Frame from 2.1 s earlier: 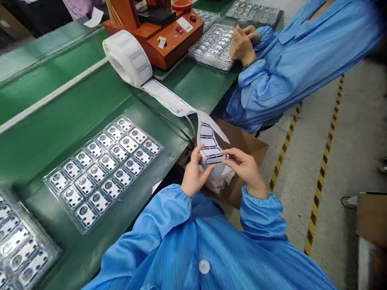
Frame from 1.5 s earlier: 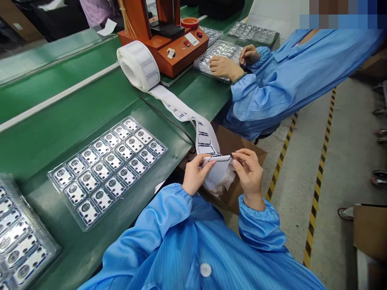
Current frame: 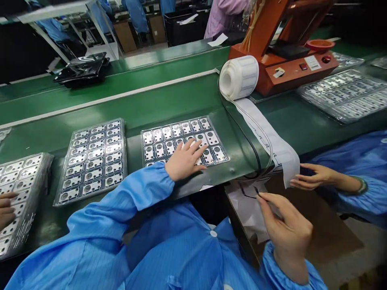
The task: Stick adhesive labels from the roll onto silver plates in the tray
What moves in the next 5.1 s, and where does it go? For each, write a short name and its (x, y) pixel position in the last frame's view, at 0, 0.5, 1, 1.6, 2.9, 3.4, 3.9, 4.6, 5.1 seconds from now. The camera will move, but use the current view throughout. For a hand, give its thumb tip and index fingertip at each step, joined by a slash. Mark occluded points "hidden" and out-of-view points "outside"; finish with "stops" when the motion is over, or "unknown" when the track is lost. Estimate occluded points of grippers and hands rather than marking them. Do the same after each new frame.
thin dark adhesive label: (249, 193) (241, 185) (241, 183) (225, 178) (209, 180) (208, 180) (208, 180) (205, 176) (205, 177)
silver plate with holes: (201, 140) (201, 140) (201, 140) (204, 178) (208, 178) (207, 178) (207, 178) (204, 174) (204, 175)
left hand: (206, 170)/(205, 149) (201, 147)/(199, 139) (204, 144)/(202, 132) (202, 174)/(204, 175) (205, 179)/(206, 176) (205, 178)/(207, 175) (206, 179)/(207, 176) (203, 176)/(202, 173) (203, 176)/(203, 173)
right hand: (259, 200)/(259, 197) (245, 192)/(246, 189) (247, 189)/(247, 186) (226, 186)/(227, 184) (215, 188)/(214, 187) (215, 189)/(212, 186) (214, 190)/(211, 186) (215, 192)/(207, 183) (218, 190)/(210, 179)

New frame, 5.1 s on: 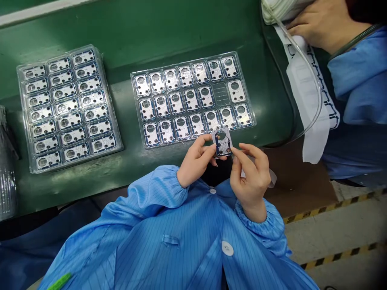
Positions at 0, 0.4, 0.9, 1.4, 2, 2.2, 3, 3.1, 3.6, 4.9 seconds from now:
thin dark adhesive label: (223, 144) (223, 145) (225, 146) (227, 148) (228, 150) (229, 151) (231, 154) stops
silver plate with holes: (222, 143) (223, 143) (225, 145) (227, 148) (228, 150) (229, 150) (231, 153) stops
left hand: (221, 144)/(219, 140) (221, 145)/(219, 141) (223, 146)/(222, 141) (226, 148)/(225, 143) (225, 150)/(226, 144) (227, 151)/(226, 144) (227, 153)/(229, 145) stops
right hand: (237, 161)/(230, 148) (240, 159)/(231, 148) (244, 151)/(240, 143) (236, 146)/(231, 152) (238, 147)/(239, 136) (237, 147)/(236, 133) (242, 146)/(240, 143) (242, 145)/(239, 143) (242, 145)/(241, 140) (241, 147)/(237, 151)

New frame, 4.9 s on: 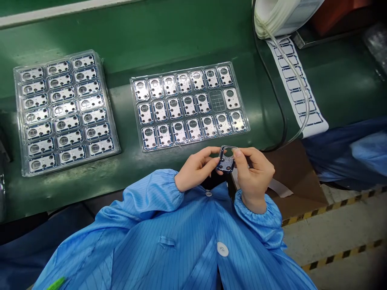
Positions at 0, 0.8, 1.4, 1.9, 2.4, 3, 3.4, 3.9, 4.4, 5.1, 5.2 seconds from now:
thin dark adhesive label: (227, 160) (226, 160) (227, 160) (227, 159) (225, 161) (221, 166) (225, 163) (219, 168) (211, 91) (211, 98) (211, 98)
silver plate with holes: (227, 159) (226, 159) (227, 159) (227, 158) (225, 160) (221, 165) (225, 163) (219, 167) (210, 91) (210, 98) (210, 98)
left hand: (222, 160)/(225, 152) (223, 160)/(225, 152) (227, 167)/(226, 152) (225, 164)/(226, 152) (229, 158)/(223, 163) (225, 154)/(225, 163) (227, 161)/(229, 160) (221, 157)/(225, 153) (212, 88)/(212, 85) (243, 181)/(244, 178) (245, 180)/(246, 177)
right hand: (236, 152)/(232, 155) (235, 150)/(231, 155) (236, 150)/(232, 156) (236, 151)/(232, 154) (233, 154)/(231, 154) (231, 157)/(228, 158) (234, 154)/(230, 157) (228, 156)/(223, 159) (257, 159)/(245, 160) (282, 138)/(281, 136) (279, 142)/(276, 140)

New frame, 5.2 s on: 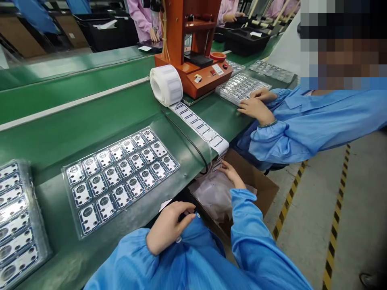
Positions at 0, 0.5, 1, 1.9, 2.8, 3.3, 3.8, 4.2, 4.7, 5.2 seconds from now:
thin dark adhesive label: hidden (231, 177) (224, 173) (224, 174) (200, 210) (191, 208) (197, 198) (193, 198) (186, 199) (190, 206)
left hand: (195, 215)/(198, 210) (229, 185)/(228, 167) (221, 175)/(219, 171) (222, 173)/(220, 173) (169, 183)/(166, 174) (158, 177)/(156, 164) (154, 157)/(149, 151) (160, 154)/(152, 148) (162, 156)/(155, 146) (159, 153)/(154, 143)
right hand: (220, 161)/(219, 160) (234, 181)/(239, 166) (228, 175)/(226, 173) (235, 173)/(233, 175) (214, 210)/(210, 214) (202, 209)/(201, 210) (206, 202)/(206, 203) (201, 199)/(201, 201) (199, 199)/(196, 202) (200, 206)/(196, 211)

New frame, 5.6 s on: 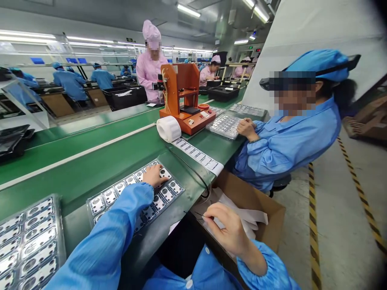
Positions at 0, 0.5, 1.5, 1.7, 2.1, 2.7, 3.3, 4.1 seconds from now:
thin dark adhesive label: (200, 217) (203, 214) (178, 221) (177, 222) (177, 222) (175, 222) stops
silver plate with holes: (164, 174) (159, 181) (174, 220) stops
left hand: (167, 178)/(162, 169) (166, 182)/(166, 182) (170, 221)/(178, 217) stops
right hand: (208, 216)/(205, 220) (208, 214)/(208, 216) (182, 228)/(184, 228) (181, 229)/(182, 229) (182, 229)/(183, 229) (181, 228)/(182, 229) (181, 228)/(181, 230) (183, 231)/(178, 229)

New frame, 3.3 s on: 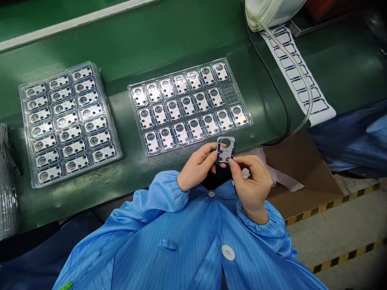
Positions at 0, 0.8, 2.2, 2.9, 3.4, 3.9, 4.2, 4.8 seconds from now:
thin dark adhesive label: (226, 151) (225, 150) (222, 147) (224, 149) (227, 151) (227, 151) (227, 150) (222, 159)
silver plate with holes: (226, 150) (225, 149) (222, 147) (224, 148) (227, 150) (227, 150) (227, 150) (222, 159)
right hand: (231, 161)/(231, 162) (232, 165)/(229, 161) (238, 159)/(235, 147) (228, 155)/(229, 155) (232, 154)/(230, 157) (233, 154)/(231, 160) (232, 154)/(231, 159) (229, 160)/(229, 170)

